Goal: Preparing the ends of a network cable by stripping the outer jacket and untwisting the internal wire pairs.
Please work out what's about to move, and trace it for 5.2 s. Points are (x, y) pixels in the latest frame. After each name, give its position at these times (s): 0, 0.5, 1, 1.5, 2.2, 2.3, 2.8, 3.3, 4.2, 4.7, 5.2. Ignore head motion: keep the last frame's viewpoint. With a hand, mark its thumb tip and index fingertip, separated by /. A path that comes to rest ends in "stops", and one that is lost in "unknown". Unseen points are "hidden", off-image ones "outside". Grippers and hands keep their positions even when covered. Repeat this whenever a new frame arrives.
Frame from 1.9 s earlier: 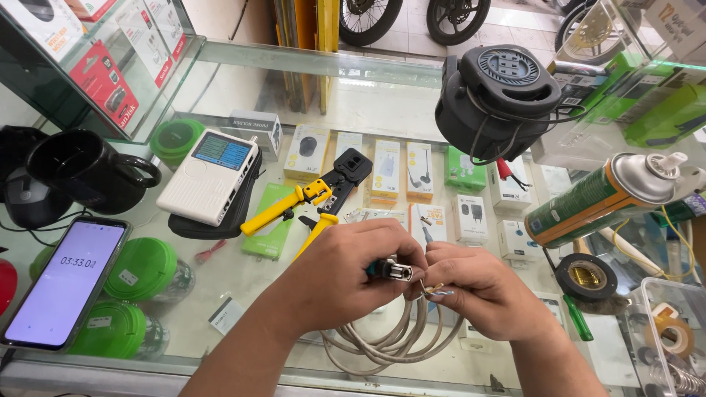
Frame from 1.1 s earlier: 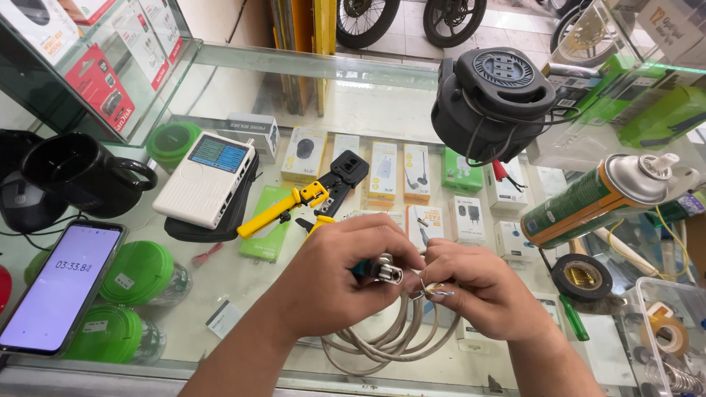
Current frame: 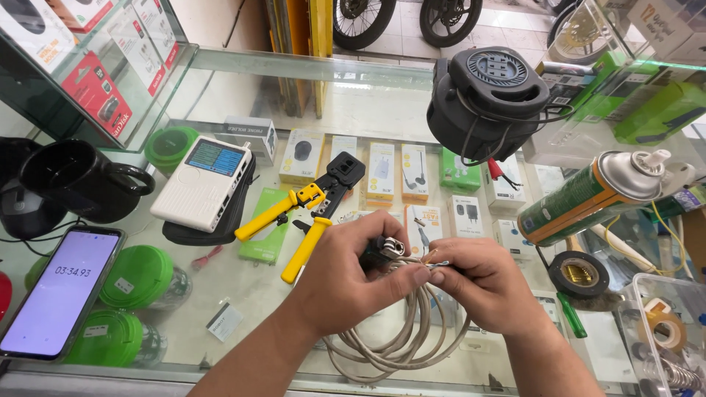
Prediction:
coiled grey network cable: (397, 329) (391, 330) (390, 320) (397, 313) (399, 327) (400, 328) (400, 327) (400, 315) (403, 315) (408, 319) (409, 338)
dark lighter with metal top: (382, 250) (380, 250) (379, 245) (383, 259) (392, 274) (393, 274) (393, 274) (357, 221) (292, 222) (375, 279) (396, 304)
left hand: (424, 273)/(398, 262) (418, 272)/(412, 268) (417, 251)/(405, 254) (385, 237)/(377, 273) (391, 251)/(384, 285) (391, 253)/(383, 286) (392, 251)/(383, 284) (385, 222)/(392, 227) (323, 202)/(333, 206) (412, 257)/(418, 245) (415, 265)/(415, 260)
right hand: (430, 273)/(420, 276) (432, 277)/(419, 278) (426, 250)/(421, 249) (438, 257)/(423, 265) (425, 281)/(413, 274) (425, 280)/(411, 276) (423, 279)/(410, 274) (435, 291)/(420, 286) (434, 272)/(420, 274) (432, 267)/(419, 272) (434, 277)/(427, 302)

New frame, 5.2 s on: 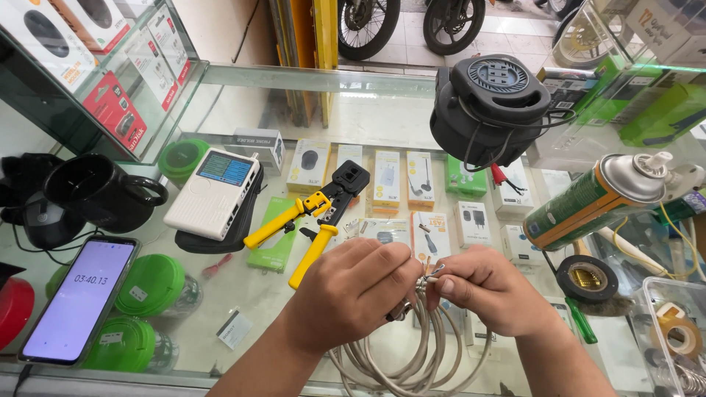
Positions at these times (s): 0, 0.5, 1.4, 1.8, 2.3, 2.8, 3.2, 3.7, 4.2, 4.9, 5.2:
coiled grey network cable: (413, 344) (422, 328) (436, 268) (425, 282) (423, 306) (420, 312) (422, 314) (419, 307) (422, 312) (421, 313) (419, 306)
dark lighter with metal top: (398, 311) (365, 267) (386, 280) (362, 237) (401, 269) (398, 278) (402, 278) (384, 236) (390, 275) (361, 258) (350, 252)
left hand: (417, 272)/(416, 267) (397, 246)/(395, 250) (403, 257)/(407, 258) (375, 255)/(367, 215) (408, 255)/(394, 290) (395, 261)/(403, 287) (400, 255)/(402, 290) (375, 219)/(408, 219) (402, 268)/(420, 246) (413, 269)/(410, 254) (379, 235)/(387, 239)
right hand: (437, 284)/(431, 309) (452, 259)/(438, 277) (427, 273)/(422, 259) (452, 265)/(440, 260) (453, 268)/(450, 292) (438, 277)/(444, 303) (436, 277)/(442, 302) (437, 274)/(440, 298) (440, 265)/(442, 294) (438, 275)/(446, 304) (444, 260)/(442, 296)

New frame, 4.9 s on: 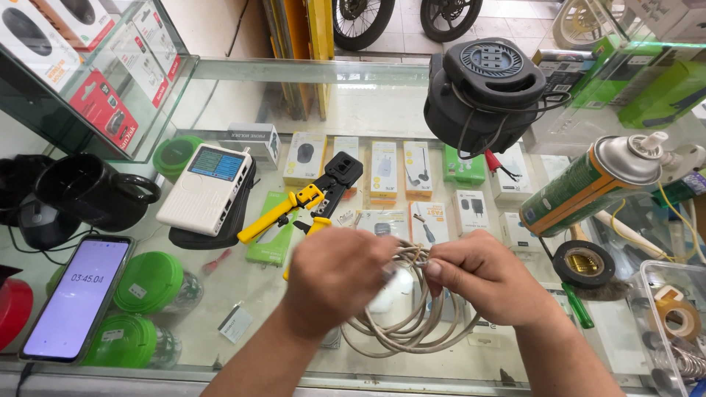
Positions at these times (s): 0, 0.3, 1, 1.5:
dark lighter with metal top: (348, 252) (336, 247) (377, 262) (380, 267)
left hand: (399, 261)/(397, 246) (365, 228)/(373, 232) (398, 254)/(401, 250) (402, 259)/(400, 261)
right hand: (427, 267)/(437, 295) (433, 251)/(433, 287) (428, 258)/(431, 285) (428, 259)/(432, 287)

